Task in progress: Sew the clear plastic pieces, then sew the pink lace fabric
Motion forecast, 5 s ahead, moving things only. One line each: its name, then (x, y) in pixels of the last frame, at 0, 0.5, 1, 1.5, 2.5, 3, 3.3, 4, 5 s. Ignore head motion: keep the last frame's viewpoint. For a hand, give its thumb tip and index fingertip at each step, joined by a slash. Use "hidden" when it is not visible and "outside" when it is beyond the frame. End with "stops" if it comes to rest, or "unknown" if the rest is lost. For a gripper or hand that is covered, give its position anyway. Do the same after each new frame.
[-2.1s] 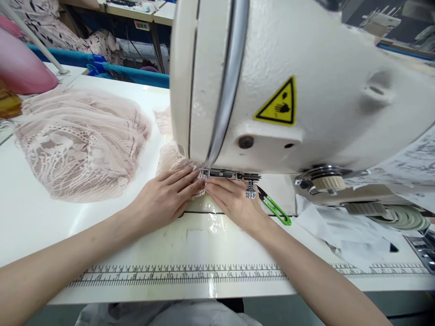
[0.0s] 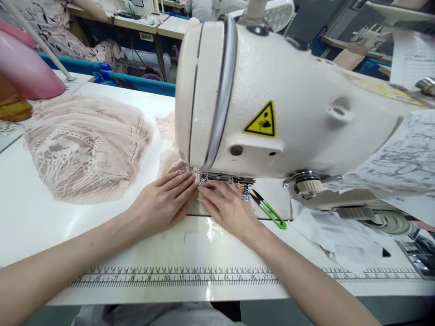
pink lace fabric piece: (82, 159) (82, 159) (82, 159) (82, 159) (172, 211) (191, 222) (190, 214) (186, 207) (181, 206)
right hand: (202, 198)/(200, 188) (204, 195)/(202, 185) (206, 192)/(205, 182) (210, 189)/(210, 183) (218, 188)/(205, 182) (222, 196)/(207, 204) (219, 196)/(205, 198) (215, 192)/(201, 191) (220, 203)/(204, 203)

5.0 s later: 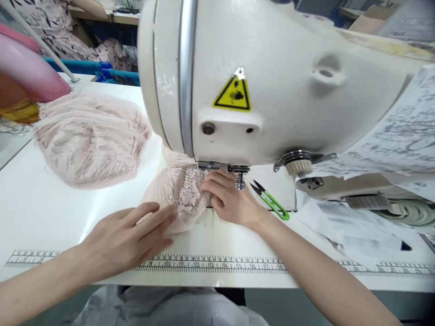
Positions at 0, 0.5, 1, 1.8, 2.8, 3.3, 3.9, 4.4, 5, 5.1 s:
pink lace fabric piece: (178, 196) (186, 183) (182, 183) (180, 181) (180, 178) (180, 176) (179, 177) (177, 176) (177, 172) (178, 172)
left hand: (168, 237)/(176, 217) (183, 188)/(187, 196) (194, 193)/(203, 184) (178, 189)/(200, 177) (189, 190)/(200, 174) (191, 188)/(202, 176) (183, 185)/(198, 179) (184, 188)/(196, 175) (189, 189)/(196, 175) (189, 189)/(196, 174)
right hand: (219, 193)/(202, 194) (207, 195)/(201, 199) (207, 193)/(203, 199) (196, 192)/(193, 194) (206, 188)/(199, 187) (211, 184)/(204, 183) (200, 189)/(193, 190) (206, 186)/(199, 188) stops

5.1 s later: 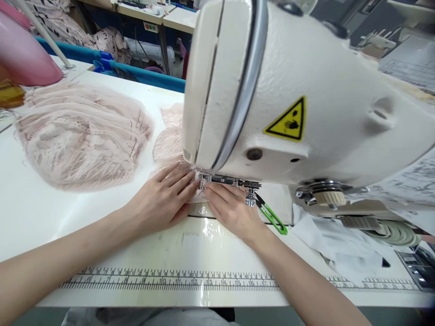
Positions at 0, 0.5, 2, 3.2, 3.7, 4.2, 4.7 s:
left hand: (190, 198)/(198, 183) (193, 196)/(198, 183) (186, 204)/(178, 212) (186, 209)/(203, 187) (187, 206)/(204, 185) (190, 204)/(204, 184) (193, 203)/(207, 186)
right hand: (210, 196)/(202, 195) (211, 190)/(205, 188) (193, 214)/(193, 216) (199, 213)/(193, 215) (202, 209)/(195, 212) (207, 204)/(200, 208) (211, 198)/(205, 200)

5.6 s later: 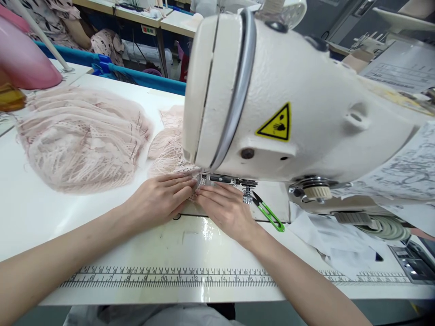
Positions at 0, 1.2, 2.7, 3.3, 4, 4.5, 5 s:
pink lace fabric piece: (177, 173) (176, 169) (177, 162) stops
pink lace fabric piece: (79, 150) (79, 150) (79, 150) (79, 150) (79, 146) (22, 149) (86, 270)
left hand: (191, 196)/(194, 194) (192, 201)/(204, 186) (191, 198)/(200, 182) (192, 199)/(200, 180) (128, 158)/(116, 164) outside/(8, 124) (101, 187)/(104, 183)
right hand: (203, 197)/(195, 201) (209, 189)/(202, 190) (205, 195)/(202, 185) (207, 191)/(208, 181) (211, 189)/(217, 190) stops

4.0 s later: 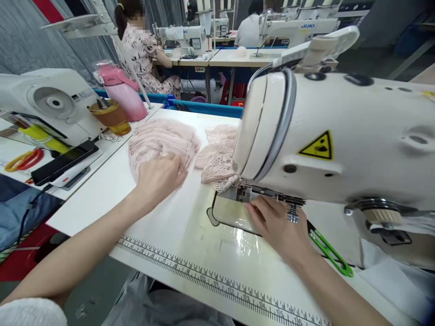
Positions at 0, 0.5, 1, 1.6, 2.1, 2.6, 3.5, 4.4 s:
pink lace fabric piece: (159, 158) (135, 158) (164, 242) (225, 231) (221, 221) (220, 219) (225, 203) (220, 203)
left hand: (184, 168)/(176, 171) (128, 140)/(133, 144) (176, 185)/(174, 184) (242, 229)/(249, 204) (235, 220)/(247, 201) (236, 219)/(246, 199) unknown
right hand: (250, 204)/(257, 206) (253, 204)/(257, 208) (253, 204)/(256, 206) (258, 207)/(245, 199) (252, 207)/(242, 194) (257, 207)/(246, 195) (243, 232)/(245, 229) (245, 223)/(237, 223)

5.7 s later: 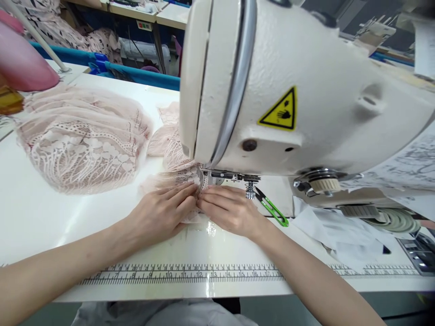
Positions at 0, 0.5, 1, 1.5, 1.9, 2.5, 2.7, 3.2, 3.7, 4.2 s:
pink lace fabric piece: (175, 192) (175, 189) (176, 188) (178, 188) (180, 186) (177, 182) (181, 183) (179, 183) (179, 181) (181, 180)
left hand: (191, 209)/(197, 198) (189, 200)/(194, 192) (190, 200)/(196, 188) (193, 202)/(204, 185) (195, 199)/(206, 184) (187, 195)/(202, 185) (182, 195)/(193, 187) (184, 194)/(203, 186) (187, 196)/(202, 182) (193, 198)/(202, 182)
right hand: (206, 205)/(197, 205) (206, 197)/(197, 201) (210, 194)/(200, 197) (213, 193)/(205, 189) (215, 189)/(206, 186) (210, 192)/(199, 194) (207, 192)/(199, 195) (207, 196)/(198, 201) (206, 195)/(196, 199) (211, 193)/(201, 197)

